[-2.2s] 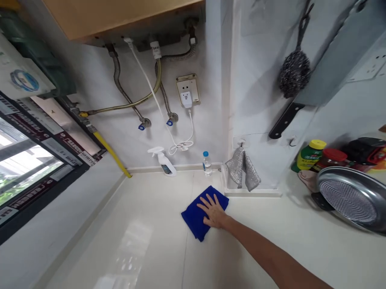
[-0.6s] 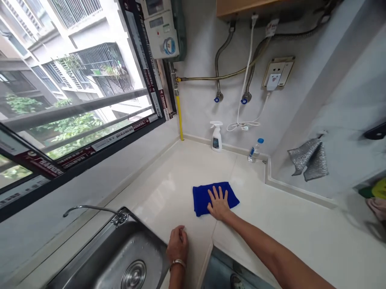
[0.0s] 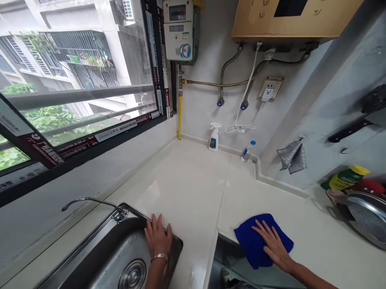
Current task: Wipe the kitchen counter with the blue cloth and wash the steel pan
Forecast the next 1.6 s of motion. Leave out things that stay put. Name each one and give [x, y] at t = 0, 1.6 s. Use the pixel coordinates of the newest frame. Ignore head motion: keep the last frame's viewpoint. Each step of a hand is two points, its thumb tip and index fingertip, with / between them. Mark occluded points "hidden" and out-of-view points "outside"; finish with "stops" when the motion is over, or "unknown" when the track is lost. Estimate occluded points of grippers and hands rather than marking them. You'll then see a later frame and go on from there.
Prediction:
blue cloth: [262, 239] [164, 190]
right hand: [260, 243]/[250, 227] [156, 195]/[154, 187]

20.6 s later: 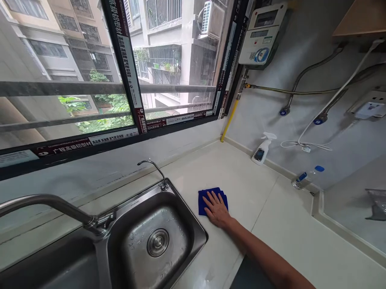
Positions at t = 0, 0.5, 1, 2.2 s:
blue cloth: [212, 201] [211, 202] [212, 201] [213, 211]
right hand: [205, 210]/[202, 198] [220, 195]/[219, 191] [225, 208]/[224, 209] [227, 206]/[226, 210]

